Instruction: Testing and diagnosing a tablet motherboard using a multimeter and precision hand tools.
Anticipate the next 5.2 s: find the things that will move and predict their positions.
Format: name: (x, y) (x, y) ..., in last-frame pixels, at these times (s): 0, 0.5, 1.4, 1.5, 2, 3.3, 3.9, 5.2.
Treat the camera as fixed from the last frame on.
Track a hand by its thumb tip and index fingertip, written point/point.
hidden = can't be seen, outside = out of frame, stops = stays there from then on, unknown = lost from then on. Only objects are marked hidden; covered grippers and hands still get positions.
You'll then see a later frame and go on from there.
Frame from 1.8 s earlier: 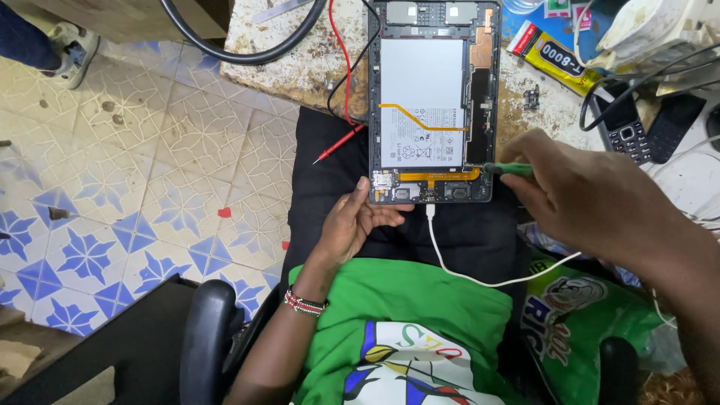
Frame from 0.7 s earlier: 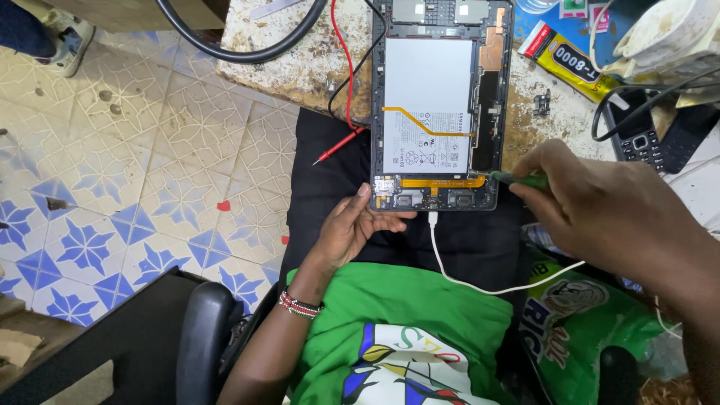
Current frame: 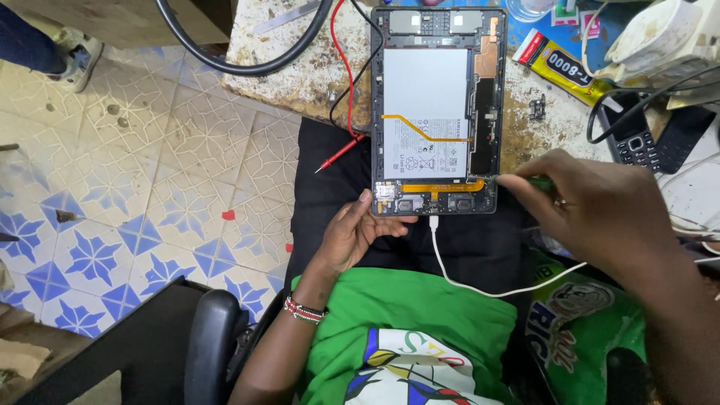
green precision screwdriver: (531, 182) (547, 139) (542, 146) (539, 149) (541, 149) hidden hidden (539, 107)
red multimeter probe: (341, 153) (341, 153) (341, 153) (341, 153) (341, 153) (341, 153) (345, 151) (456, 151)
left hand: (367, 194)/(405, 200) (366, 196)/(401, 196) (367, 194)/(396, 204) (368, 194)/(396, 204) (368, 195)/(400, 194) (369, 195)/(395, 198) (362, 154)/(332, 137) (443, 130)/(461, 117)
right hand: (514, 185)/(537, 174) (538, 175)/(540, 149) (546, 157)/(554, 133) (544, 160)/(552, 135) (545, 166)/(551, 141) (473, 110)/(475, 104) (499, 55)/(496, 54) (520, 179)/(514, 155)

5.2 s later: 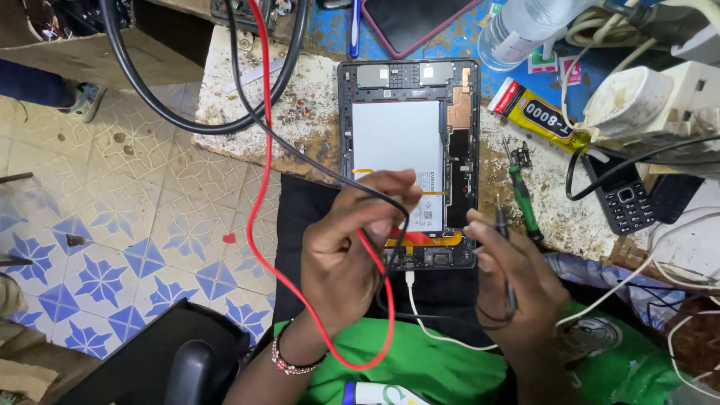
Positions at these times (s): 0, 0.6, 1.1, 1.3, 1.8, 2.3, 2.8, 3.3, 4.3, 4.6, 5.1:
red multimeter probe: (403, 236) (410, 224) (403, 164) (409, 174) (413, 176) (408, 175) (408, 177) (418, 184) (421, 177) stops
black multimeter probe: (505, 253) (474, 242) (510, 205) (506, 193) (506, 191) (504, 191) (504, 190) (506, 193) (506, 185) stops
left hand: (383, 221)/(396, 214) (432, 230)/(444, 213) (426, 174)/(430, 155) (431, 170)/(431, 150) (437, 172)/(428, 161) (434, 171)/(427, 159) (434, 174)/(430, 162) (440, 182)/(438, 169) (434, 188)/(440, 179) (435, 186)/(439, 178) (442, 182)/(437, 178)
right hand: (479, 257)/(474, 230) (441, 255)/(450, 239) (488, 189)/(484, 177) (494, 186)/(492, 171) (493, 182)/(492, 173) (491, 181)/(489, 175) (490, 181)/(488, 175) stops

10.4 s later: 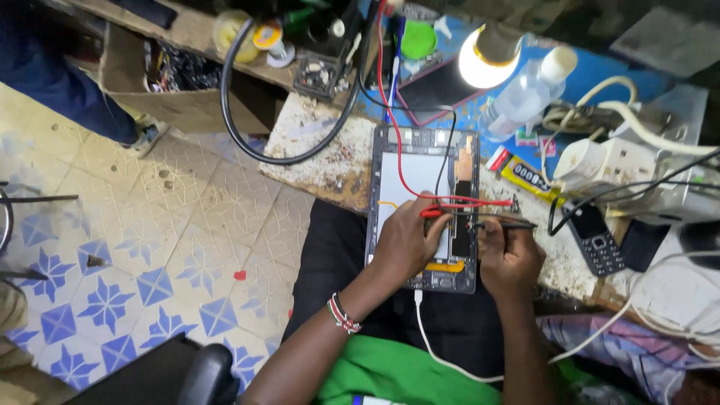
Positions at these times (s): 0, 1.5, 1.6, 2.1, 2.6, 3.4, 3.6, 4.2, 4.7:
left hand: (450, 216)/(437, 210) (452, 211)/(450, 205) stops

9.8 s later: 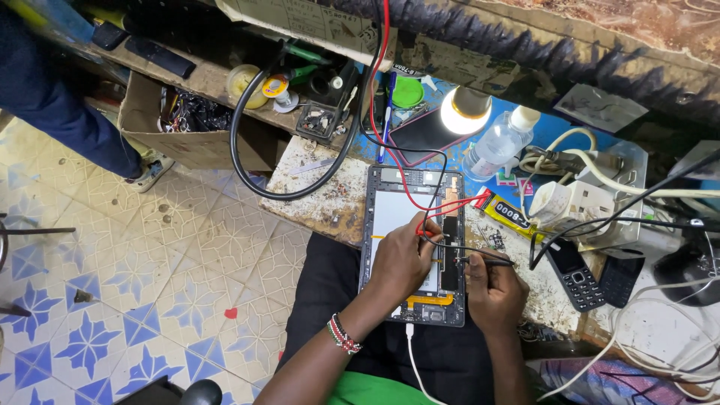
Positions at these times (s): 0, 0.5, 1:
red multimeter probe: (424, 232) (426, 232) (412, 251)
black multimeter probe: (489, 262) (490, 262) (477, 303)
left hand: (436, 238)/(435, 235) (437, 237)/(436, 235) (414, 243)/(420, 247)
right hand: (475, 259)/(476, 254) (475, 259)/(476, 255) (454, 290)/(457, 292)

